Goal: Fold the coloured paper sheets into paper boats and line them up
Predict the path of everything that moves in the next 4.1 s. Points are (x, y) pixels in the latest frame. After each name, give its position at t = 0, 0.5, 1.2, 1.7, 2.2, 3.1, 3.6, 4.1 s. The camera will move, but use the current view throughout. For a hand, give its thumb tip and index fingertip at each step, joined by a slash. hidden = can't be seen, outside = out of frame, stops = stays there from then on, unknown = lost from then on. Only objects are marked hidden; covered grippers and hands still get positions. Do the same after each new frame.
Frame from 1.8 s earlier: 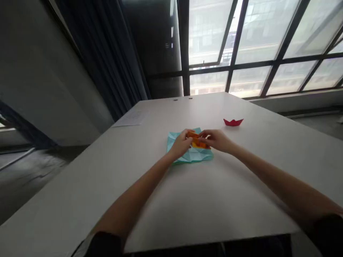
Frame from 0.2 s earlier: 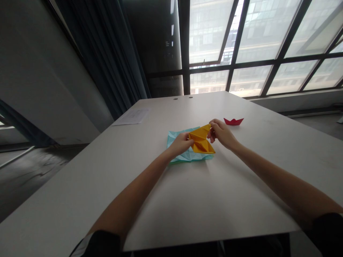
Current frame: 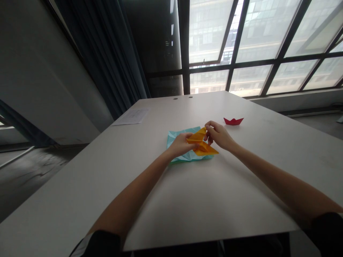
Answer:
yellow origami paper: (201, 142) (194, 142) (193, 142) (187, 135) (186, 132) (196, 146) (197, 140) (196, 141)
left hand: (199, 145)/(199, 142) (190, 132)/(191, 139) (189, 133)/(190, 139) (179, 130)/(181, 133) (169, 124)/(173, 127) (188, 125)/(190, 132) (192, 136)/(191, 126) (185, 132)/(183, 125)
right hand: (205, 126)/(206, 131) (198, 147)/(196, 133) (200, 145)/(196, 142) (200, 138)/(192, 135) (198, 145)/(195, 141) (196, 144)/(192, 139) (199, 135)/(194, 133) (205, 126)/(198, 128)

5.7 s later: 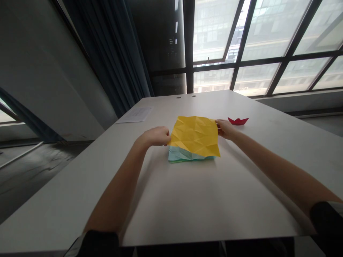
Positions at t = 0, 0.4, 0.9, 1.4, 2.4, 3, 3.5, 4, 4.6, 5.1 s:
yellow origami paper: (195, 136) (196, 146) (193, 145) (190, 144) (192, 150) stops
red origami paper: (238, 122) (238, 122) (240, 121) (224, 119) (198, 133) (197, 136) (194, 142) (193, 134) (202, 144) (199, 136)
left hand: (169, 143)/(169, 144) (186, 146)/(182, 145) (203, 161)/(199, 148) (202, 157)/(197, 147) (195, 136)/(194, 129) (191, 138)/(192, 130) (189, 138)/(189, 132) (187, 137)/(188, 133) (202, 142)/(201, 135) (196, 138)/(197, 139)
right hand: (213, 121)/(213, 123) (203, 130)/(204, 131) (230, 124)/(231, 120) (227, 121)/(224, 119) (202, 134)/(204, 130) (202, 133)/(201, 132) (202, 134)/(202, 130) (209, 124)/(208, 122) (210, 127)/(208, 125) (204, 128)/(205, 123)

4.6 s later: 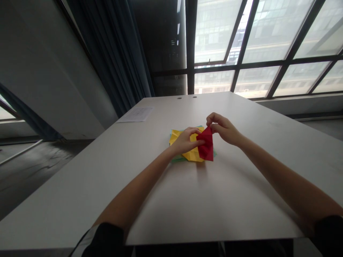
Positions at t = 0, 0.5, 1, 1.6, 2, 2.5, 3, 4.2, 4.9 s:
red origami paper: (206, 143) (202, 135) (198, 135) (193, 126) (190, 124) (199, 135) (201, 135) (201, 132) (195, 124)
left hand: (204, 142)/(203, 135) (197, 139)/(198, 139) (196, 131)/(196, 139) (183, 127)/(187, 130) (176, 119)/(181, 124) (192, 125)/(192, 133) (197, 123)/(194, 126) (194, 131)/(193, 131) (186, 127)/(184, 124)
right hand: (212, 127)/(210, 125) (206, 128)/(207, 123) (206, 137)/(207, 136) (211, 127)/(207, 126) (209, 132)/(208, 131) (204, 136)/(202, 131) (205, 137)/(200, 131) (205, 129)/(203, 129) (209, 119)/(207, 124)

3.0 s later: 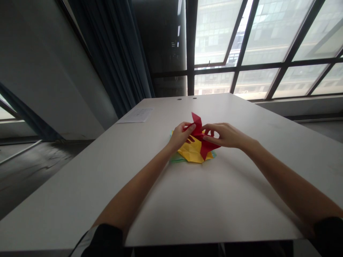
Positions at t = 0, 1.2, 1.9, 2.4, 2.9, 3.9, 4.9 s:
red origami paper: (202, 136) (201, 133) (195, 126) (193, 125) (201, 136) (213, 125) (204, 127)
left hand: (197, 125)/(194, 127) (194, 132)/(193, 132) (186, 128)/(184, 125) (183, 128)/(181, 126) (189, 128)/(187, 125) (199, 139)/(197, 138) (187, 129)/(187, 126)
right hand: (205, 138)/(201, 132) (206, 130)/(204, 130) (209, 121)/(207, 125) (211, 124)/(209, 126) (209, 129)/(208, 129) (219, 115)/(217, 116) (216, 118)/(214, 119)

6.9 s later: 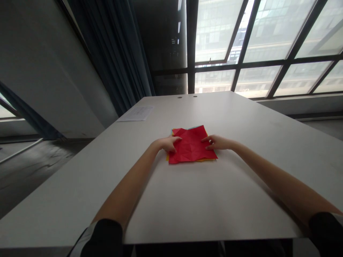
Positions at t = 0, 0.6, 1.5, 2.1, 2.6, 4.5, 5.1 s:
yellow origami paper: (205, 160) (205, 160) (205, 160) (205, 160) hidden (150, 125) (151, 119)
red origami paper: (191, 145) (194, 142) (193, 141) (192, 142) (190, 144) (130, 132) (129, 132)
light blue and green paper sheets: (197, 127) (197, 127) (197, 127) (197, 127) (197, 127) (137, 145) (132, 147)
left hand: (175, 153)/(182, 139) (198, 162)/(196, 144) unknown
right hand: (207, 149)/(200, 142) (202, 140)/(204, 139) (194, 132)/(192, 127) (191, 143)/(190, 134) (190, 147)/(189, 133) (205, 146)/(200, 137) (228, 138)/(226, 129)

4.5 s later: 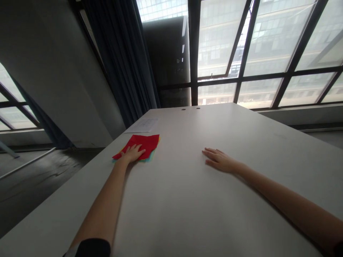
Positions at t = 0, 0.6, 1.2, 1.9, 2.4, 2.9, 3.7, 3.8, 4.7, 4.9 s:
red origami paper: (139, 146) (138, 147) (138, 147) (138, 147) (138, 147) (138, 147) (137, 146) (137, 146) (191, 151) (204, 152)
left hand: (147, 149)/(145, 145) (185, 155)/(182, 147) (184, 155)/(182, 147) unknown
right hand: (207, 161)/(203, 151) (230, 152)/(227, 143) stops

